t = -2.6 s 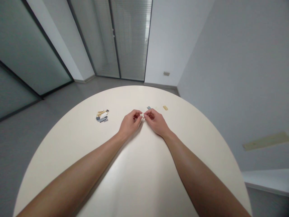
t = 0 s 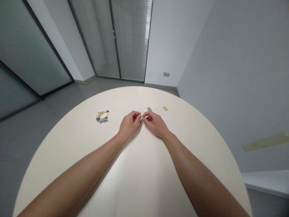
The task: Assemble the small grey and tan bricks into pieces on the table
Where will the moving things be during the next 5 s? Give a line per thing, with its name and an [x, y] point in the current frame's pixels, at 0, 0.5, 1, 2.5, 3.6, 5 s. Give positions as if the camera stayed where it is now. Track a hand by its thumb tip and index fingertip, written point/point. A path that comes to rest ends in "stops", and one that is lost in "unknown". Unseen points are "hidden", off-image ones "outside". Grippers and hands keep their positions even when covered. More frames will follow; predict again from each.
small white brick piece: [144, 117] [148, 113] [156, 111] [157, 112] hidden hidden
left hand: [140, 116]/[141, 116] [140, 116]/[141, 113] [140, 117]/[141, 115] [140, 117]/[141, 116] [140, 118]/[142, 117] [108, 114]/[109, 114]
right hand: [144, 119]/[143, 118] [148, 113]/[148, 112] [156, 111]/[157, 110] [157, 115]/[157, 113] [154, 116]/[151, 114] [153, 117]/[150, 115]

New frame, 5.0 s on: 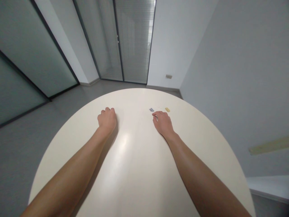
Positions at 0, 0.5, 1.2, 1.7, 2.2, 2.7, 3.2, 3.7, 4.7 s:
long white brick piece: hidden [139, 118] [144, 119] stops
left hand: [112, 114]/[113, 114] [135, 120]/[139, 117] [142, 121]/[145, 120] [145, 119]/[143, 122] [143, 119]/[144, 120] [143, 119]/[144, 119] stops
right hand: [155, 117]/[153, 116] [152, 118]/[150, 117] [147, 121]/[146, 122] [148, 118]/[147, 118] [148, 117]/[147, 118] [147, 119]/[147, 119] [148, 118]/[147, 119] [147, 119]/[146, 119] [145, 120]/[144, 118]

